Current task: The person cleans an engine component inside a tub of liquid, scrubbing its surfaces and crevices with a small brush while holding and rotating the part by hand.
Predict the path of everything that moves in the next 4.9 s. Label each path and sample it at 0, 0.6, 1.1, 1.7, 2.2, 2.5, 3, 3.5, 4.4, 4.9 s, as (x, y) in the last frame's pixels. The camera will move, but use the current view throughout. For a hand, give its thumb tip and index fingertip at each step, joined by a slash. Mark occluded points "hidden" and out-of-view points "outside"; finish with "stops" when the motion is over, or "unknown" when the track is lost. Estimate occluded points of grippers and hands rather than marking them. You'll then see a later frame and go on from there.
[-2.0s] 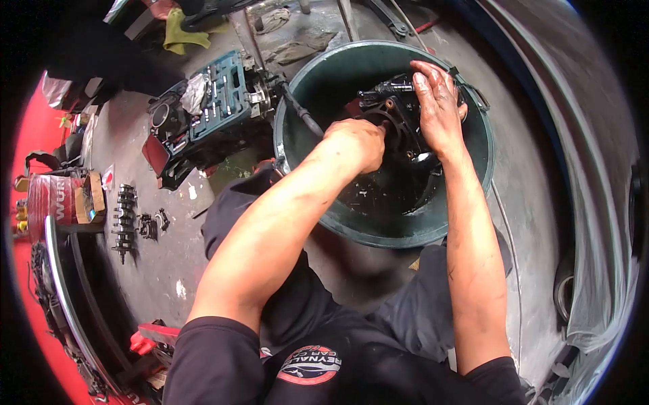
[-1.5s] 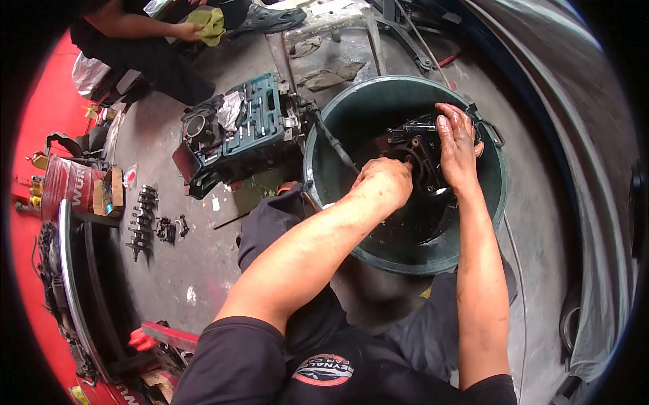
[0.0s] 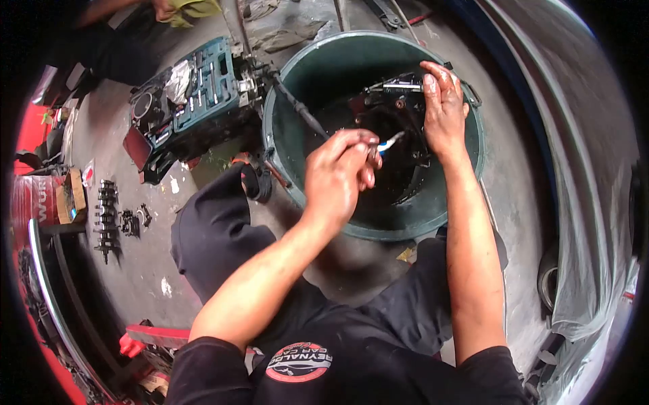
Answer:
white and blue toothbrush: (379, 149) (366, 134) (375, 125) (376, 133) (377, 141) (365, 122) (370, 140) (373, 133) (370, 121) (382, 117)
left hand: (366, 147)/(378, 145) (377, 125)/(378, 116) (384, 137)/(375, 133) (383, 149)/(377, 147) (374, 145)/(365, 140) (362, 140)/(354, 143) (365, 146)/(355, 139) (370, 140)/(358, 134) (376, 121)/(368, 116) (381, 96)/(378, 108)

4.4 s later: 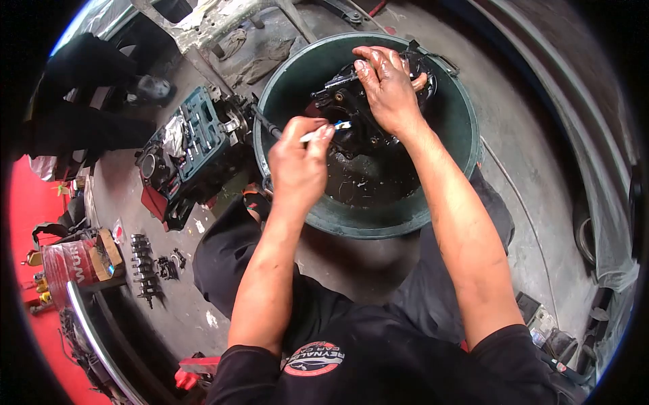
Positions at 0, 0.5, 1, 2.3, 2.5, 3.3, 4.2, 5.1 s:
white and blue toothbrush: (326, 132) (324, 128) (326, 129) (313, 173) (332, 207) (335, 214) (297, 134) (311, 135)
left hand: (329, 130)/(323, 128) (313, 111)/(319, 120) (315, 114)/(318, 121) (313, 155)/(308, 138) (344, 166)/(344, 132) (345, 173)/(350, 130) (285, 121)/(278, 104) (294, 116)/(279, 111)

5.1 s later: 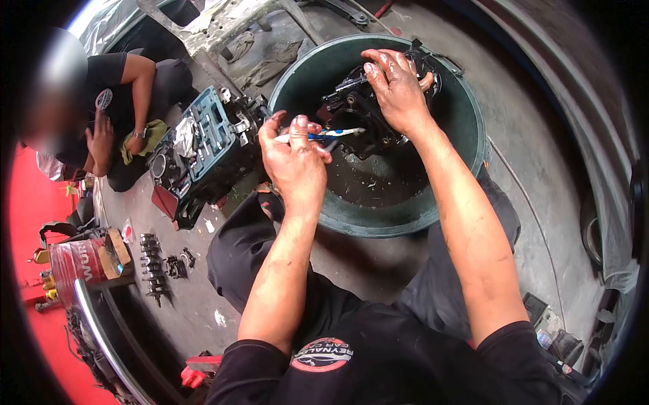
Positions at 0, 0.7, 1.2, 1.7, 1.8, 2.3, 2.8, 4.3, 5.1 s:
white and blue toothbrush: (320, 136) (331, 130) (329, 127) (329, 137) (322, 143) (331, 133) (343, 150) (342, 141) (326, 136)
black engine intake manifold: (375, 109) (375, 106) (380, 108) (375, 106) (374, 106) (374, 103) (374, 98) (373, 98) (390, 90)
left hand: (303, 116)/(288, 112) (331, 121)/(328, 120) (327, 116)/(324, 116) (315, 125)/(315, 124) (295, 132)/(298, 133) (326, 123)/(328, 121) (329, 152)/(332, 153) (338, 141)/(346, 154) (323, 139)/(329, 151)

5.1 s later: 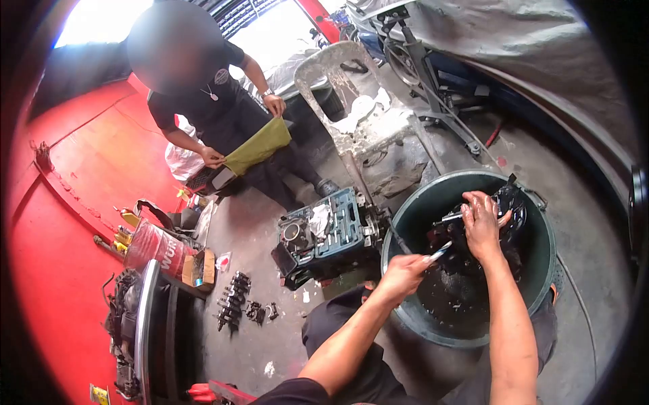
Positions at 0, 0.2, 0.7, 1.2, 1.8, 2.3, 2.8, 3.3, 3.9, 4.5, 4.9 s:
white and blue toothbrush: (431, 257) (443, 270) (428, 258) (429, 256) (444, 254) (442, 254) (440, 252) (434, 270) (436, 244) (454, 245) (445, 256)
left hand: (428, 259)/(430, 268) (441, 281)/(432, 278) (420, 275)/(428, 265) (424, 265)/(426, 261) (440, 275)/(443, 265) (434, 272)/(437, 264) (437, 272)/(439, 259) (432, 285)/(432, 286) (441, 269)/(445, 244) (462, 268)/(460, 262) (455, 277)/(460, 263)

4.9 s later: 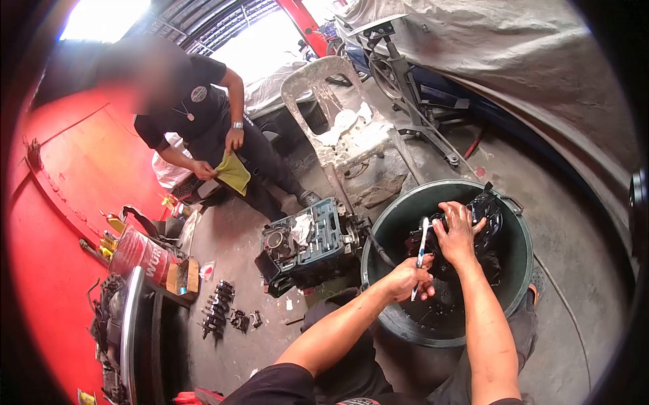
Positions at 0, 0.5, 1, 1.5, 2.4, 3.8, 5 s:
white and blue toothbrush: (420, 259) (426, 265) (429, 272) (434, 270) (419, 255) (431, 261) (428, 254)
left hand: (430, 279)/(435, 265) (424, 288)/(436, 265) (414, 280)/(432, 259) (421, 278)/(433, 265) (433, 268)/(430, 260) (427, 280)/(437, 267) (434, 270)/(432, 259)

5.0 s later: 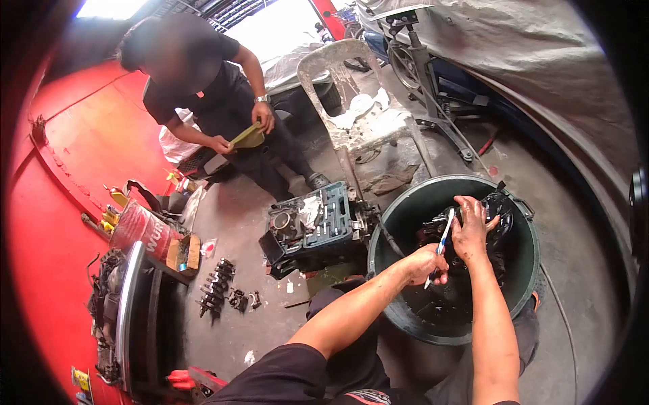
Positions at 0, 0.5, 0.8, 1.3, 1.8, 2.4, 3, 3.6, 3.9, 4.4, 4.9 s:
white and blue toothbrush: (440, 248) (431, 251) (438, 245) (446, 258) (442, 257) (439, 258) (422, 253) (407, 253) (408, 252) (432, 256) (431, 258)
black engine intake manifold: (469, 231) (467, 231) (469, 234) (470, 233) (472, 233) (470, 233) (469, 232) (464, 231) (458, 240) stops
left hand: (445, 266)/(443, 254) (442, 272)/(448, 255) (447, 265)/(443, 254) (436, 274)/(447, 260) (434, 275)/(447, 263) (433, 278)/(447, 261) (424, 268)/(426, 262) (395, 263)/(394, 254) (401, 258)/(390, 257) (424, 258)/(417, 260) (424, 259)/(416, 260)

